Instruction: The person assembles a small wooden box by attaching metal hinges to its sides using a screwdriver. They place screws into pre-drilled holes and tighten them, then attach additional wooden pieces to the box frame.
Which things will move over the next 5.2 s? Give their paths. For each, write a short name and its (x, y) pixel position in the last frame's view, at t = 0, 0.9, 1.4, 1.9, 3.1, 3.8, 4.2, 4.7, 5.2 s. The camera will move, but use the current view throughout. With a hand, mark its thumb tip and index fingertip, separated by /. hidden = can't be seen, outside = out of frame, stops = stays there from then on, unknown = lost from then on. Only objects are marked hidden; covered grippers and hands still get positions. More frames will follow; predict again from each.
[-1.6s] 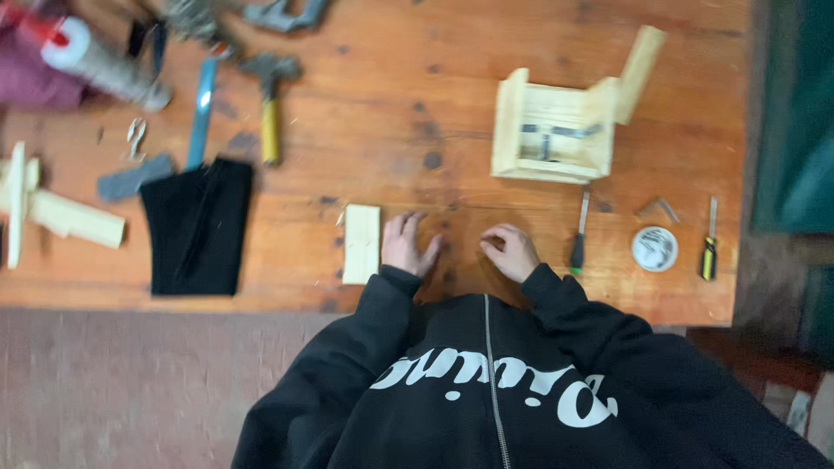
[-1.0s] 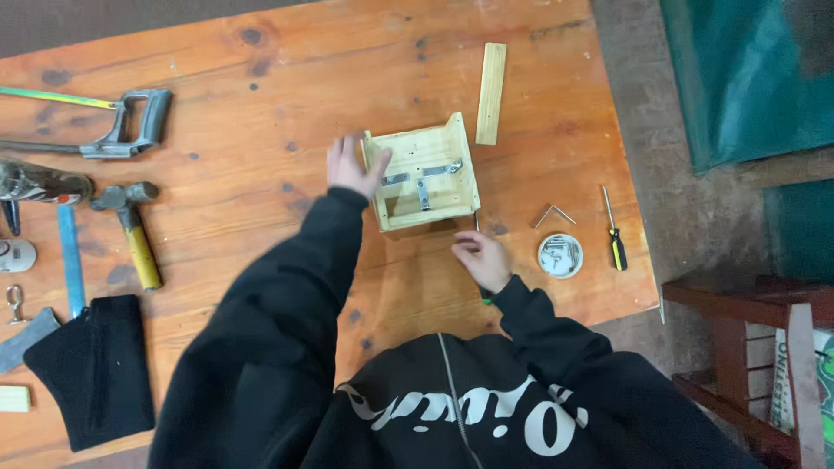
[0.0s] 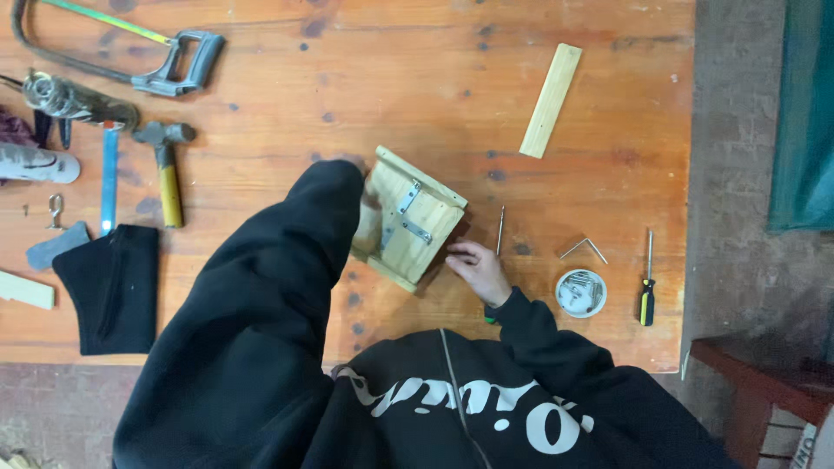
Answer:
wooden box with metal brackets: (408, 219) (411, 237) (411, 236) (457, 251) (467, 244) stops
green and black screwdriver: (498, 254) (498, 254) (492, 261) (529, 306) (533, 269) (520, 272) (523, 269) (522, 269) (513, 267)
wooden side panel with bracket: (421, 177) (458, 252) (459, 252) (507, 260) (521, 231) (524, 223) stops
left hand: (384, 183)/(366, 172) (425, 279)/(396, 281) (417, 288)/(415, 268) (465, 317)/(462, 284) (488, 300)/(482, 281) stops
right hand: (447, 259)/(449, 244) (457, 285)/(467, 277) (474, 295)/(492, 274) (525, 327)/(543, 319) (524, 265)/(545, 274) (512, 269)/(530, 278) (515, 266)/(533, 274) (513, 267)/(531, 275) (508, 277)/(517, 269)

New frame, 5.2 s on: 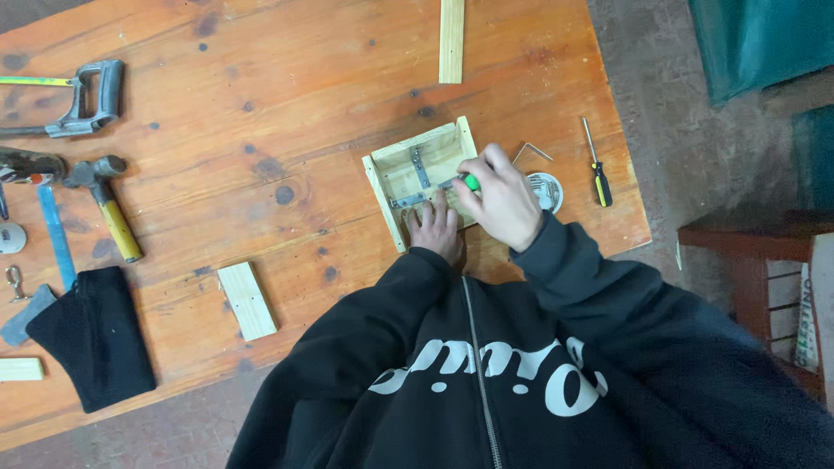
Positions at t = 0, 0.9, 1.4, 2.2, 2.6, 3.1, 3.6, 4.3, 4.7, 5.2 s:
right hand: (456, 181)/(462, 172) (457, 179)/(450, 169) (460, 170)/(455, 161) (477, 163)/(462, 152) (469, 167)/(466, 144) (474, 167)/(466, 147) (469, 167)/(460, 153) (467, 167)/(462, 157) (471, 167)/(467, 153) (472, 165)/(468, 154)

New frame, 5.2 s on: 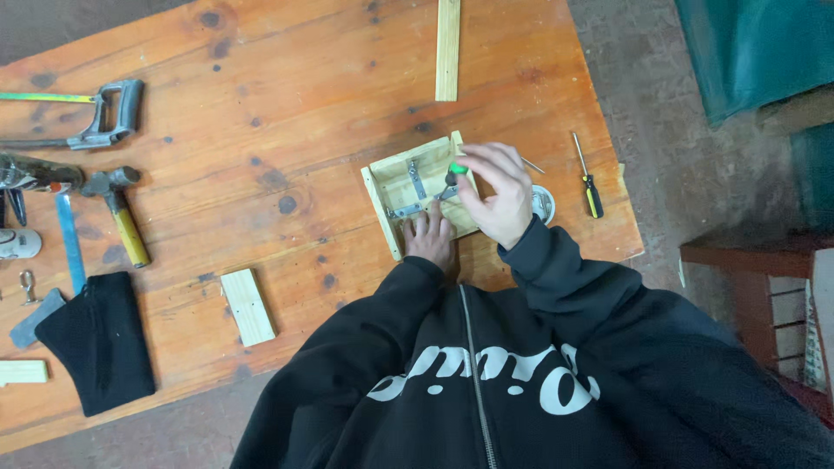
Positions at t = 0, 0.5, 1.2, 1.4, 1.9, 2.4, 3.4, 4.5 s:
green and black screwdriver: (452, 177) (452, 179) (458, 176) (503, 171) (519, 208) (491, 220) (496, 211) (509, 174)
wooden side panel with bracket: (457, 145) (458, 147) (459, 146) (467, 180) (469, 180) (469, 180) (469, 180) (472, 204)
left hand: (448, 239)/(443, 225) (462, 240)/(442, 226) (466, 241)/(441, 224) (448, 225)/(439, 204) (441, 210)/(438, 202) (468, 195)/(475, 192) (448, 195)/(449, 192) (461, 210)/(456, 207)
right hand: (458, 172)/(455, 161) (455, 174)/(456, 163) (457, 172)/(459, 156) (515, 169)/(527, 153) (524, 227)/(543, 224) (500, 239)/(506, 234) (520, 214)/(520, 206) (508, 171)/(511, 164)

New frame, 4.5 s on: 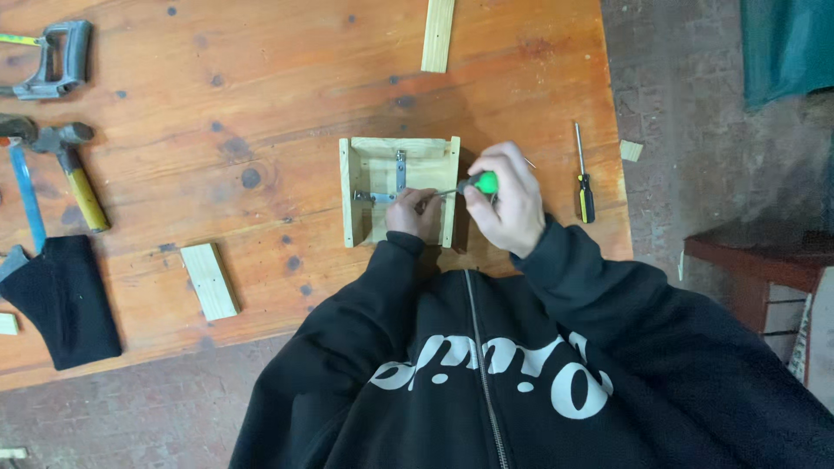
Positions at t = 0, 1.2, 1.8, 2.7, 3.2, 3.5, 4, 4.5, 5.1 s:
green and black screwdriver: (469, 186) (442, 182) (437, 182) (432, 180) (435, 184) (433, 182) (433, 192) (442, 190) (436, 224)
wooden side panel with bracket: (451, 191) (453, 208) (452, 206) (451, 213) (450, 210) (450, 213) (449, 212) (449, 207) (452, 162)
right hand: (468, 184)/(473, 174) (433, 189)/(439, 170) (440, 177)/(431, 168) (423, 175)/(428, 166) (432, 175)/(429, 167) (441, 175)/(424, 167) (430, 195)/(425, 191) (441, 198)/(427, 192) (434, 225)/(422, 212)

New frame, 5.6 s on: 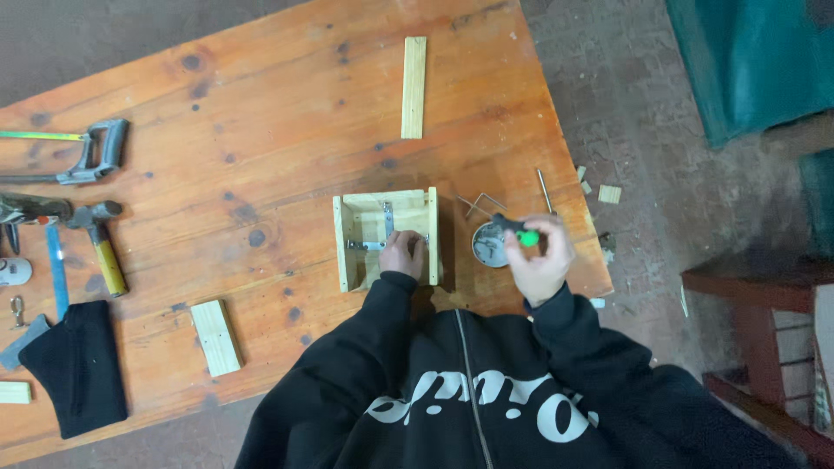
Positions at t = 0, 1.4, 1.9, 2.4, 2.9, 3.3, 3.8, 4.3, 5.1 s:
green and black screwdriver: (506, 224) (428, 220) (414, 218) (403, 224) (403, 225) (403, 229) (419, 228) (478, 231) (451, 238)
wooden side panel with bracket: (433, 236) (434, 242) (436, 249) (438, 249) (437, 252) (438, 252) (437, 246) (435, 226) (435, 226)
left hand: (423, 243)/(418, 240) (423, 242)/(419, 238) (424, 242)/(422, 242) (426, 244)/(422, 241) (425, 242)/(421, 239) (420, 244)/(420, 239) (425, 244)/(421, 239) (419, 237)/(415, 232) (475, 253)/(472, 248)
right hand: (510, 229)/(527, 230) (423, 218)/(427, 203) (402, 222)/(412, 208) (414, 222)/(402, 209) (410, 225)/(396, 214) (402, 237)/(399, 220) (424, 233)/(418, 217) (483, 249)/(501, 247) (482, 253)/(477, 250)

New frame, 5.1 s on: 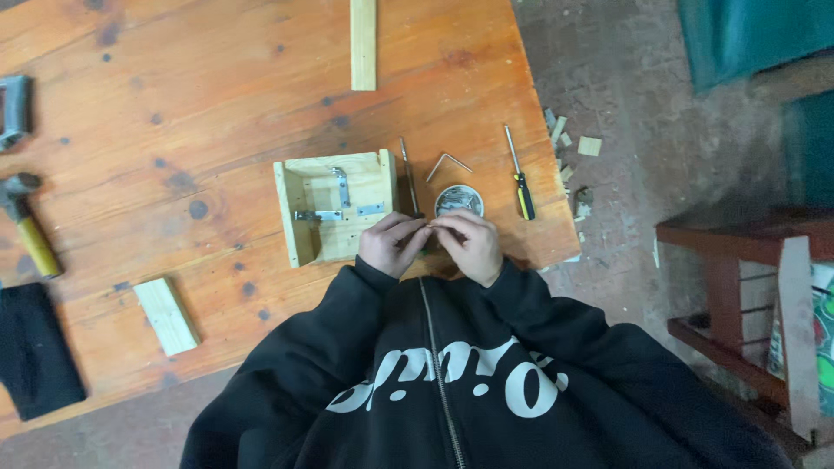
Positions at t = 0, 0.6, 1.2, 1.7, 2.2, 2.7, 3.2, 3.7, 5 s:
wooden box with metal brackets: (336, 207) (339, 210) (307, 161) (279, 127) stops
green and black screwdriver: (412, 189) (412, 189) (412, 189) (412, 189) (380, 207) (395, 228) (333, 279) (319, 283) (339, 274)
wooden side panel with bracket: (388, 189) (383, 205) (390, 160) (357, 227) (336, 205) (329, 202) (319, 214) stops
left hand: (428, 227)/(425, 221) (384, 248)/(358, 216) (361, 206)/(323, 166) (329, 186)/(321, 174) (331, 229)/(318, 222) (322, 229)/(310, 222) (314, 240)/(305, 232) stops
right hand: (436, 226)/(431, 223) (379, 216)/(395, 169) (396, 174)/(398, 143) (375, 223)/(364, 215) (381, 222)/(391, 201) (428, 248)/(417, 233) (361, 284)/(356, 270) (350, 288)/(341, 276) (367, 275)/(366, 263)

